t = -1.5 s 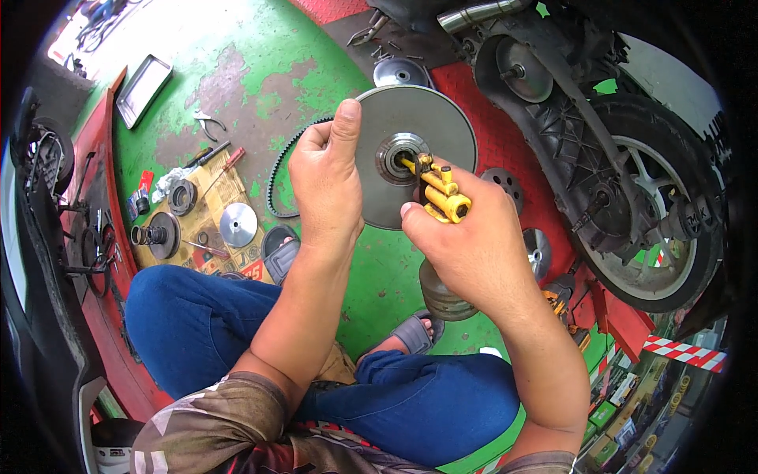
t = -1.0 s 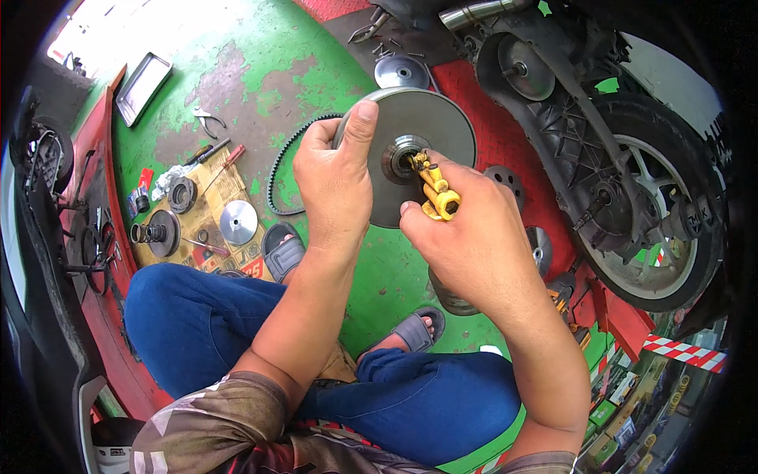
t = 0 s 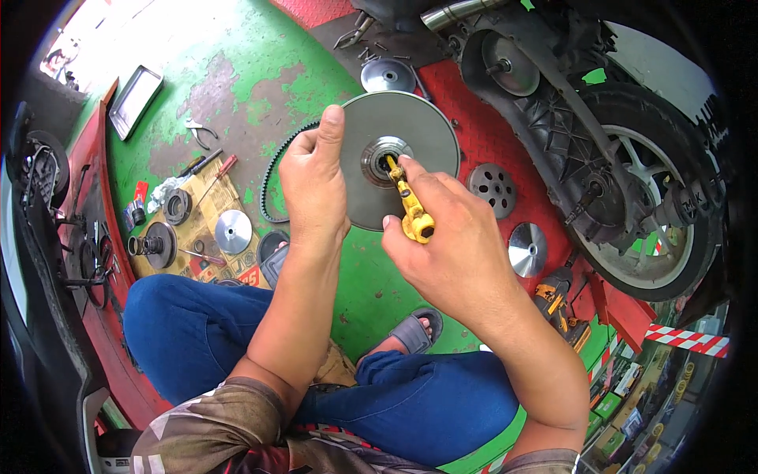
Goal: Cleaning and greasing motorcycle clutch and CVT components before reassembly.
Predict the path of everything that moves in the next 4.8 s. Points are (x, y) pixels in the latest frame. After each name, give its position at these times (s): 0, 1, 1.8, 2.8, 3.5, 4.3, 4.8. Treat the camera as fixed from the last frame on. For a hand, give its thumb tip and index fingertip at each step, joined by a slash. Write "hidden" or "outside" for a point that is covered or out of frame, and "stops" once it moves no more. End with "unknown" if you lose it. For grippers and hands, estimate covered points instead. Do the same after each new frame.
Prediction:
grey steel pulley disc with hub: (387, 161) (394, 164) (405, 170) (396, 170) (382, 191) (369, 235) (363, 236)
yellow pump oil can: (417, 222) (482, 262) (436, 219) (436, 221) (529, 350) (472, 344) (470, 340)
left hand: (330, 106)/(350, 129) (332, 115)/(355, 127) (350, 117)/(363, 140) (346, 117)/(358, 140) (363, 154)/(342, 166) (340, 201)/(345, 215) (335, 203)/(338, 217)
right hand: (399, 221)/(413, 162) (446, 261)/(454, 193) (407, 208)/(413, 179) (414, 221)/(424, 176) (509, 351)/(530, 325) (462, 343)/(491, 340) (471, 365)/(490, 350)

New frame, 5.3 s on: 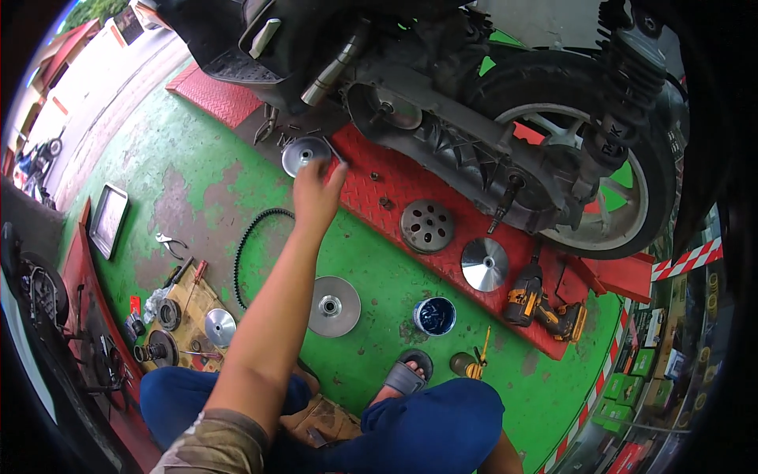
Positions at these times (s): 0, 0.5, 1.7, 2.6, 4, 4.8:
white crumpled rag: (486, 384) (480, 393) (478, 395) (478, 396) (507, 391) hidden
left hand: (345, 167)/(327, 162) (398, 115)/(381, 112) (395, 117)/(383, 114) (396, 114)/(382, 119) (288, 275)/(286, 288) (292, 298)/(308, 309)
right hand: (485, 389)/(490, 388) (490, 383)/(495, 381) (491, 374)/(496, 371) (495, 363)/(500, 359) (518, 398)/(524, 390) (434, 346)/(447, 347)

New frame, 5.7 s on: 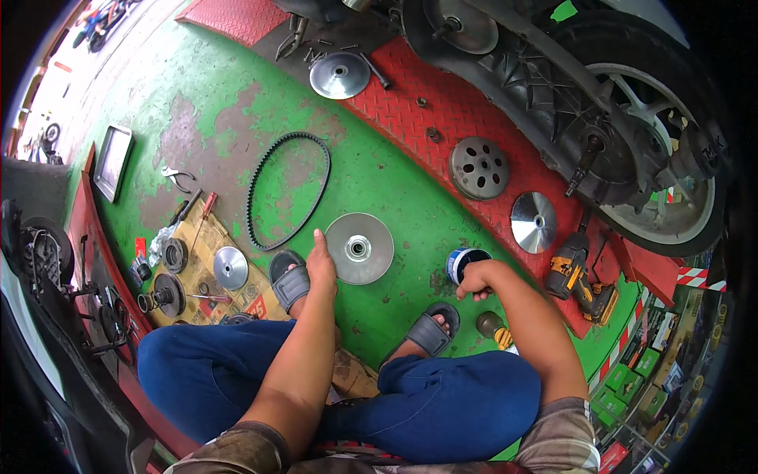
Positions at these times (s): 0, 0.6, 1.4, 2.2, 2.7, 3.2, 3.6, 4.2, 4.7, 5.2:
grey steel pulley disc with hub: (358, 248) (371, 249) (402, 245) (407, 243) (412, 240) (412, 236) (413, 242) stops
left hand: (316, 228)/(329, 242) (344, 220)/(341, 243) (395, 209)/(372, 229) (394, 205)/(376, 230) (394, 202)/(380, 226) (385, 196)/(379, 228) stops
right hand: (459, 300)/(472, 297) (461, 301)/(475, 285) (429, 273)/(413, 249) (425, 274)/(413, 247) (440, 266)/(426, 243) (437, 269)/(421, 238) (439, 265)/(420, 244) (436, 273)/(421, 245) (433, 274)/(415, 244) (440, 268)/(421, 244)

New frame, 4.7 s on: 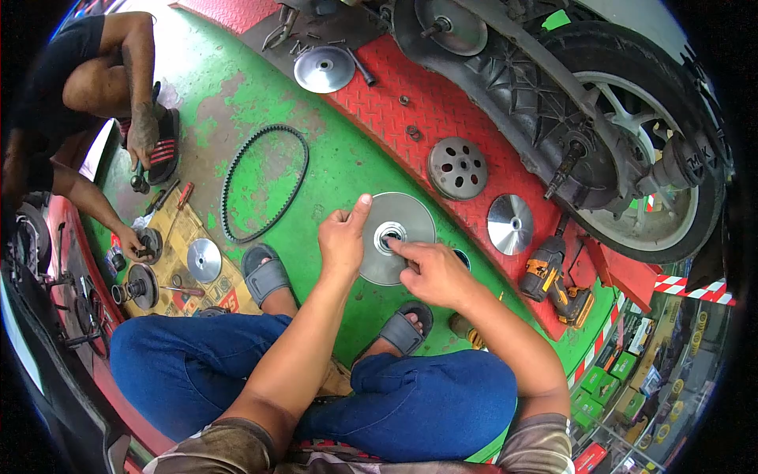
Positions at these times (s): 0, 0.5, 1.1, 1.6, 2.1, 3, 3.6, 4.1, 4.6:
grey steel pulley disc with hub: (391, 238) (389, 240) (389, 251) (366, 245) (362, 253) (360, 260) (359, 256) (358, 255) (348, 253)
left hand: (365, 195)/(357, 228) (366, 197)/(358, 229) (376, 208)/(362, 235) (347, 207)/(339, 234) (343, 216)/(336, 241) (350, 224)/(341, 243) (327, 228)/(329, 235) (316, 246)/(325, 256) (314, 237)/(319, 254)
right hand: (409, 273)/(392, 242) (416, 267)/(398, 242) (420, 268)/(409, 256) (444, 303)/(455, 274) (446, 298)/(456, 304) (444, 295)/(454, 277) (435, 257)/(443, 226) (414, 255)/(408, 217) (407, 270)/(388, 246)

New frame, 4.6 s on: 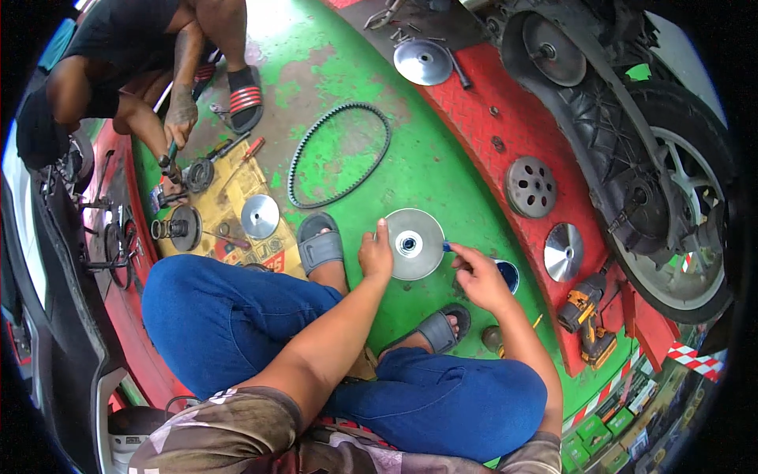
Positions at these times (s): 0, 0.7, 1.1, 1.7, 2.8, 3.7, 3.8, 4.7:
left hand: (381, 220)/(378, 238) (402, 211)/(390, 232) (401, 211)/(389, 232) (403, 212)/(391, 233) stops
right hand: (464, 274)/(452, 246) (440, 277)/(429, 244) (438, 274)/(425, 245) (440, 270)/(429, 247) (429, 279)/(427, 248) (438, 270)/(427, 249) stops

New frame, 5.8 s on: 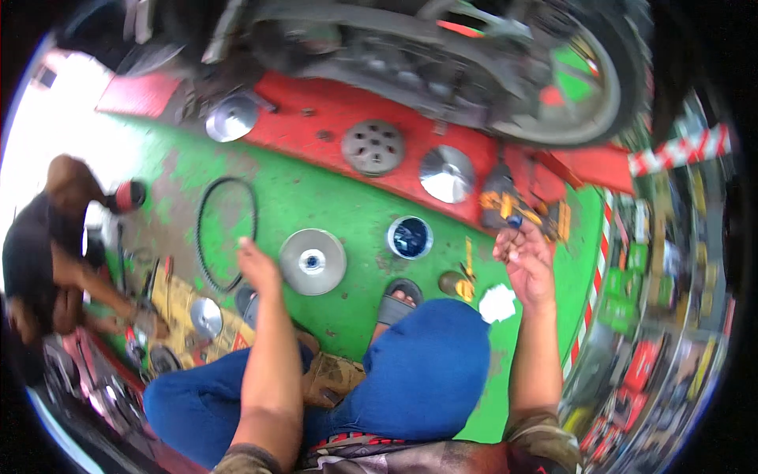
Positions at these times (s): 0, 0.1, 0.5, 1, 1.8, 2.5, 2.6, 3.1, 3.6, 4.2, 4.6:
left hand: (244, 239)/(253, 250) (219, 206)/(226, 218) (191, 144)/(182, 133) (96, 288)/(84, 271) (287, 426)/(287, 426) (255, 428)/(257, 429) (243, 422)/(244, 423) (203, 370)/(197, 370) (186, 342)/(186, 339) (171, 245)/(159, 217) (354, 239)/(347, 216)
right hand: (517, 255)/(515, 220) (559, 272)/(563, 238) (530, 302)/(543, 290) (516, 249)/(539, 223) (422, 98)/(431, 33) (328, 145)/(323, 88) (332, 146)/(330, 86) (333, 213)/(302, 173) (315, 244)/(291, 219) (433, 233)/(410, 204) (421, 276)/(432, 238)

